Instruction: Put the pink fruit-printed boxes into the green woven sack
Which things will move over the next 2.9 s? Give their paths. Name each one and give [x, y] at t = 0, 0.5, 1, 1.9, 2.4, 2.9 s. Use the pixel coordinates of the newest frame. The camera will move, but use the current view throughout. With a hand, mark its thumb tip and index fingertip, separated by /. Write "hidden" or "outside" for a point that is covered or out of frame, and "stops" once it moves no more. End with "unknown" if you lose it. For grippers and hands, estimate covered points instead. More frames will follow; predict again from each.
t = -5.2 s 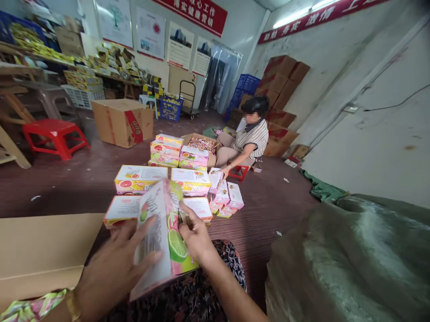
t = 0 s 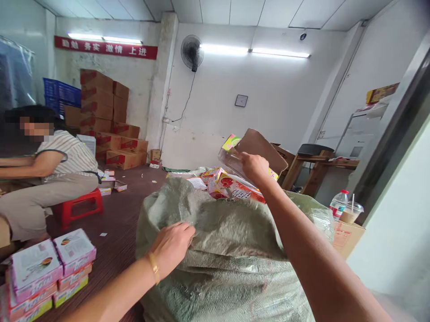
pink and green fruit-printed box: [254, 158] [245, 178] [220, 230] [220, 230] [220, 230] hidden
green woven sack: [228, 255] outside outside [224, 279] [218, 293] outside
left hand: [186, 233]/[188, 242] [124, 285]/[142, 275] [117, 309]/[137, 302] unknown

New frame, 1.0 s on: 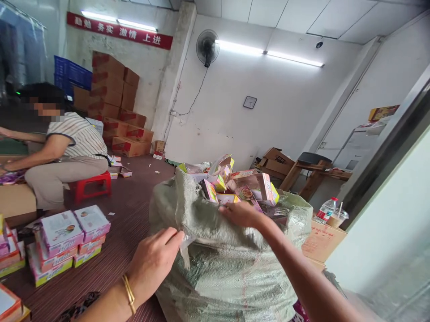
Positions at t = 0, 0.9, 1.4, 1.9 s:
green woven sack: [228, 255] [233, 243] [233, 245] [75, 280]
right hand: [221, 209]/[226, 216] [183, 171]/[183, 172] [178, 164]/[177, 164] outside

